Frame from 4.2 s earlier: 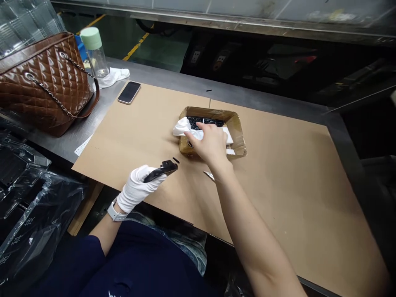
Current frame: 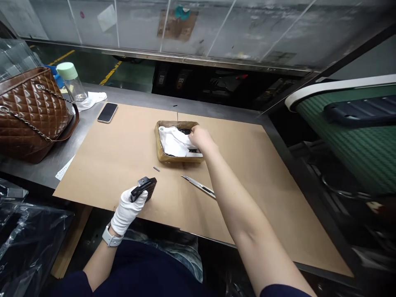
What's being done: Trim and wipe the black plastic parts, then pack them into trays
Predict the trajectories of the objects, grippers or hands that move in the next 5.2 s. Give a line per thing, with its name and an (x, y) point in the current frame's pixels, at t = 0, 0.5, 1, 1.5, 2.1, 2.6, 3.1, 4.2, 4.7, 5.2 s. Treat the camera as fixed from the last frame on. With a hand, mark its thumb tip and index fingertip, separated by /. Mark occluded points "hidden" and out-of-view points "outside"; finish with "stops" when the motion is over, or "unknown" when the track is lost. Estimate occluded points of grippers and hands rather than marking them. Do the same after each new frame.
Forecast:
black ribbed plastic cover: (144, 189) (148, 190) (154, 193) (155, 192) (139, 191) (141, 192) (145, 193) (158, 193) (155, 193) (152, 193)
white wiping cloth: (175, 140) (168, 141) stops
white foam block: hidden hidden hidden (168, 151) (178, 174) (220, 186) (233, 158) (178, 174) (173, 199) (169, 179)
left hand: (147, 192)/(148, 190) (150, 193)/(151, 193) (156, 197)/(157, 197) (156, 196)/(158, 196) (142, 192)/(142, 185) (145, 193)/(144, 190) (150, 196)/(146, 188) (164, 199)/(164, 200) unknown
right hand: (185, 135)/(188, 131) (175, 149)/(173, 141) (176, 151)/(184, 151) (168, 142)/(161, 147) (155, 171)/(154, 171) (182, 154)/(182, 150) (226, 161)/(235, 154) (169, 189)/(163, 174) (165, 196)/(167, 196) (161, 185)/(161, 189)

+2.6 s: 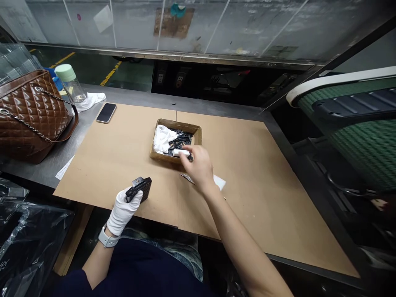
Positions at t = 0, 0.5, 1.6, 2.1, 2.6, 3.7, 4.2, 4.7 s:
black ribbed plastic cover: (139, 189) (143, 189) (156, 190) (153, 190) (151, 190) (167, 183) (162, 187) (156, 192)
white foam block: (218, 182) (234, 154) (173, 170) (168, 194) (165, 175) (179, 167) (175, 179) (176, 178)
left hand: (142, 190)/(143, 186) (148, 192)/(145, 185) (162, 195)/(162, 196) unknown
right hand: (180, 151)/(181, 147) (227, 157)/(237, 150) (165, 185)/(160, 171) (161, 192)/(163, 192) (157, 181)/(158, 185) (170, 175)/(169, 170) (172, 177)/(172, 175) (174, 176)/(171, 173)

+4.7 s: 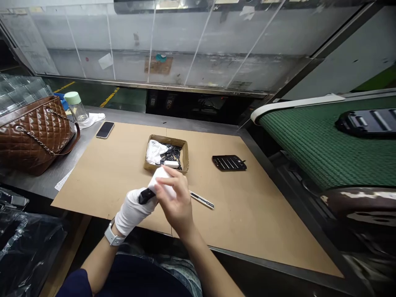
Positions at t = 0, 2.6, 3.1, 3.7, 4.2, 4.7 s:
black ribbed plastic cover: (147, 196) (156, 206) (162, 220) (88, 235) (78, 239) (65, 257)
white foam block: (162, 181) (183, 159) stops
orange air blow gun: hidden hidden hidden (159, 247) (144, 242) (138, 257)
left hand: (159, 193)/(158, 198) (146, 181)/(156, 185) (156, 189)/(168, 200) (91, 240)/(94, 230) (76, 220)/(76, 224) (68, 234)/(81, 238)

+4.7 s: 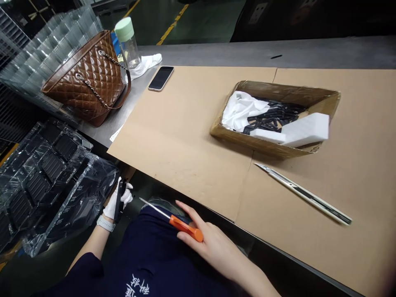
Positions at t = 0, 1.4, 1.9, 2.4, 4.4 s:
black ribbed plastic cover: (119, 198) hidden outside hidden hidden
black ribbed plastic cover: outside outside outside outside (222, 163)
silver utility knife: (304, 194) (304, 194) (304, 194) (304, 194) (348, 195)
orange air blow gun: (185, 228) hidden hidden outside outside

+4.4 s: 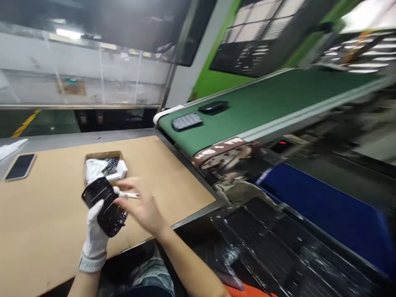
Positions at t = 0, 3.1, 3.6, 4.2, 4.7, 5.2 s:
black ribbed plastic cover: (105, 206) hidden hidden (99, 235) (99, 239) (99, 239)
silver utility knife: (129, 195) hidden hidden (120, 219) (96, 232) (94, 229)

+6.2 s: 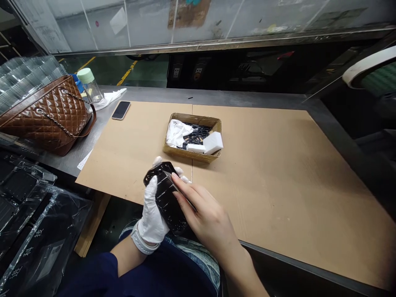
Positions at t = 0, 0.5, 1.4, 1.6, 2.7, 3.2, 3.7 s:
black ribbed plastic cover: (168, 198) (169, 195) (167, 192) (158, 185) (150, 164) (152, 165) (153, 169)
white wiping cloth: (178, 132) (178, 132) (178, 132) (178, 132) (173, 128) (153, 146) (152, 148)
silver utility knife: (184, 196) (185, 192) (211, 195) (214, 196) (191, 179) stops
left hand: (155, 175)/(164, 162) (156, 179)/(162, 162) (144, 170)/(157, 156) (133, 161)/(152, 151) (154, 166)/(155, 164) (157, 163)/(159, 163) (156, 167)/(158, 165)
right hand: (176, 193)/(168, 175) (182, 194)/(173, 172) (193, 184)/(184, 166) (196, 179)/(192, 172) (179, 129)/(174, 128) (150, 153)/(142, 150) (148, 155)/(141, 152)

